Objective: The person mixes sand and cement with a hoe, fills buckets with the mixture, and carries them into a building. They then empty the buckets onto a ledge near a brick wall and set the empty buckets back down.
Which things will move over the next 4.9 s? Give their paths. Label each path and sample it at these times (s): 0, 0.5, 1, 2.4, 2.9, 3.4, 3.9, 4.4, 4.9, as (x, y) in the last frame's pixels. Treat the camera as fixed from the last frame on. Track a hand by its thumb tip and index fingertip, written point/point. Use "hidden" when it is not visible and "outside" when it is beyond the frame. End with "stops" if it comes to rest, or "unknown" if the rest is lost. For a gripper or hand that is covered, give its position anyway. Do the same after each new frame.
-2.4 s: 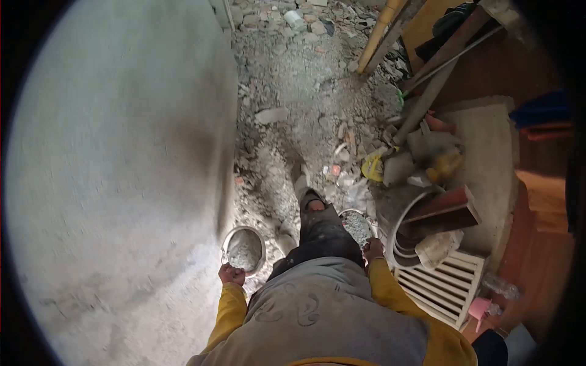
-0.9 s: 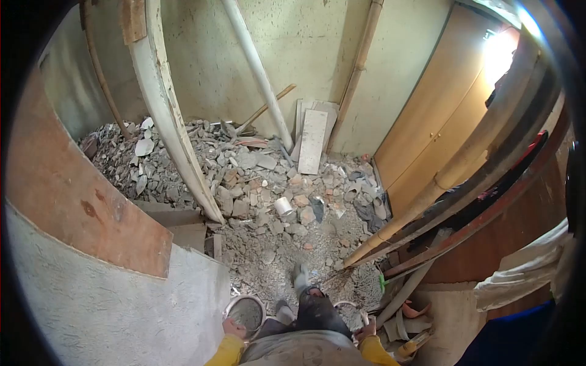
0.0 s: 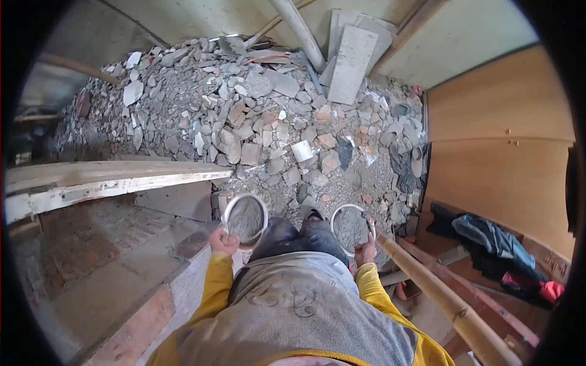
cement-stained orange bucket: (245, 220) (226, 134) (203, 106) (125, 105) (111, 125) (105, 141) (80, 142) (62, 138) (56, 135)
cement-stained red-rimmed bucket: (353, 230) (359, 181) (350, 125) (190, 28) (145, 29) (125, 51) (107, 64) (92, 76) (79, 83)
left hand: (221, 228)/(220, 236) (200, 130)/(199, 138) (191, 113)/(190, 118) (120, 121)/(119, 120) (107, 140)/(108, 139) (102, 157)/(103, 154) (76, 156)/(76, 156) (58, 149)/(57, 151) (53, 142)/(52, 145)
right hand: (370, 235)/(365, 238) (382, 175)/(378, 182) (368, 119)/(370, 126) (198, 18)/(197, 18) (151, 17)/(150, 19) (124, 35)/(128, 40) (108, 58)/(107, 62) (94, 67)/(92, 68) (81, 74)/(79, 74)

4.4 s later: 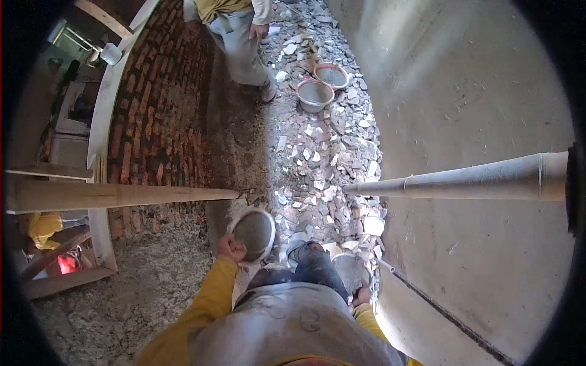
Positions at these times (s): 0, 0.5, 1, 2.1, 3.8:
cement-stained orange bucket: (251, 235) (254, 166) (264, 141) (260, 58) (232, 18)
cement-stained red-rimmed bucket: (351, 274) (346, 253) (347, 234) (352, 120) (301, 4)
left hand: (231, 236)/(227, 244) (239, 163)/(232, 168) (253, 133)/(248, 136) (247, 55)/(242, 57) (223, 18)/(223, 19)
right hand: (362, 279)/(360, 286) (361, 264)/(360, 272) (347, 243)/(344, 247) (361, 128)/(363, 128) (307, 3)/(306, 2)

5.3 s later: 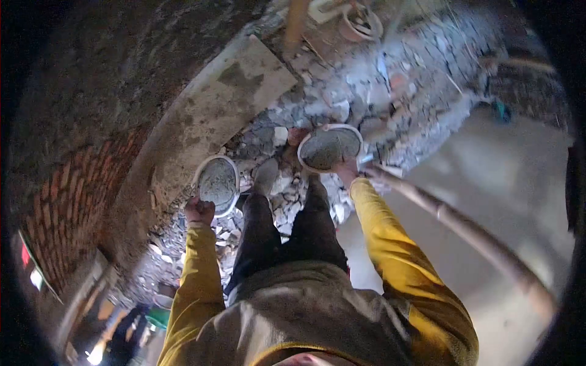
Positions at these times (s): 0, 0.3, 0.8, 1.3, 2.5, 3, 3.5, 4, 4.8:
cement-stained orange bucket: (217, 186) (222, 192) (242, 181) (248, 178) (252, 175) (259, 180) stops
cement-stained red-rimmed bucket: (330, 148) (313, 129) (306, 123) (299, 125) (303, 116) stops
left hand: (195, 197)/(194, 208) (202, 210)/(204, 218) (237, 197)/(240, 205) (248, 191)/(251, 200) (247, 189)/(250, 195) (256, 193)/(259, 192) (248, 202)/(254, 196) (260, 210)/(266, 207) (297, 162)/(309, 171)
right hand: (334, 159)/(333, 159) (321, 146)/(319, 139) (306, 131)/(308, 120) (303, 122)/(303, 118) (312, 129)/(319, 130) (314, 143)/(311, 140) (312, 147)/(315, 145) (320, 153)/(318, 144) (333, 211)/(332, 203)

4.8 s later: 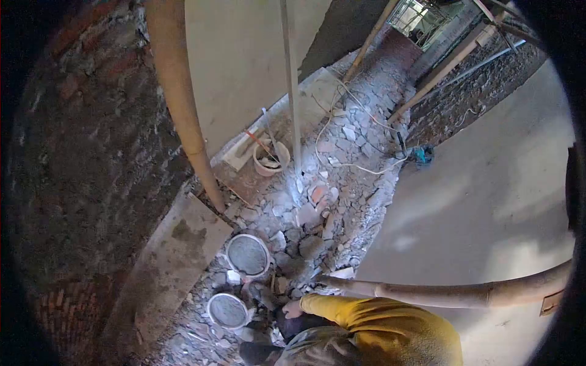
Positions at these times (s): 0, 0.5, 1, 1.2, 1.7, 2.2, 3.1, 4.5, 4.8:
cement-stained orange bucket: (229, 311) (229, 311) (229, 311) (229, 311) (229, 311) (229, 311) (228, 309) (178, 342) outside
left hand: (234, 291)/(245, 294) (285, 359)/(292, 360) outside outside outside (189, 307)/(189, 305) outside outside outside/(156, 363)
right hand: (284, 319)/(283, 313) (273, 294)/(276, 292) (244, 313)/(246, 309) (239, 319)/(241, 316) (247, 335)/(246, 328) (233, 325)/(237, 321) (232, 321)/(234, 316) (181, 358)/(185, 353) outside

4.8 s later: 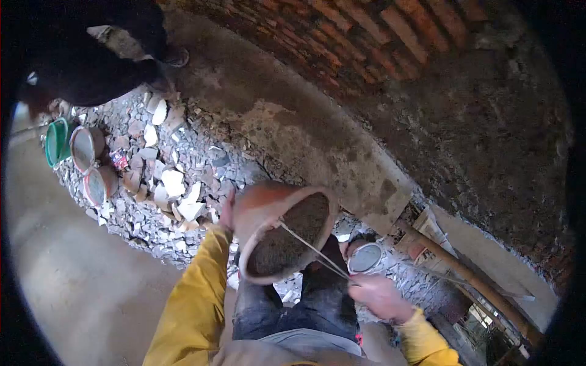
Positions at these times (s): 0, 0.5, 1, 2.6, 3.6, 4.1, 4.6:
cement-stained orange bucket: (282, 231) (262, 139) (304, 135) (257, 116) (324, 186) stops
left hand: (238, 193)/(258, 195) (236, 121)/(248, 119) (285, 105)/(282, 109) (236, 120)/(234, 113) (269, 281)/(269, 282) (253, 281)/(260, 271) (306, 285)/(297, 280)
right hand: (346, 293)/(354, 295) (305, 140)/(311, 145) (333, 138)/(328, 141) (289, 112)/(290, 121) (325, 195)/(326, 195) (334, 266)/(325, 262) (377, 265)/(377, 259)

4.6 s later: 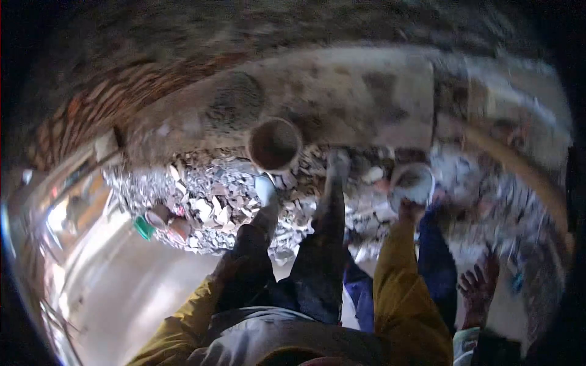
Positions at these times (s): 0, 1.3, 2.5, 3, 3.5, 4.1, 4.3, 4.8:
cement-stained orange bucket: (275, 145) (275, 145) (275, 145) (275, 145) (275, 145) (272, 143) (230, 159) (135, 198)
cement-stained red-rimmed bucket: (411, 188) (192, 165) (284, 87) (313, 81) (332, 109) (390, 168) (320, 152) (148, 203)
left hand: (245, 264)/(244, 260) (192, 171)/(201, 163) (230, 99)/(224, 76) (273, 79)/(278, 70) (261, 124)/(259, 116) (260, 175)/(259, 167) (213, 175)/(219, 170) (124, 213)/(128, 203)
right hand: (424, 199)/(420, 190) (166, 170)/(178, 167) (302, 118)/(306, 105) (347, 105)/(337, 107) (357, 138)/(357, 142) (381, 158)/(378, 164) (336, 158)/(338, 170) (131, 203)/(140, 208)

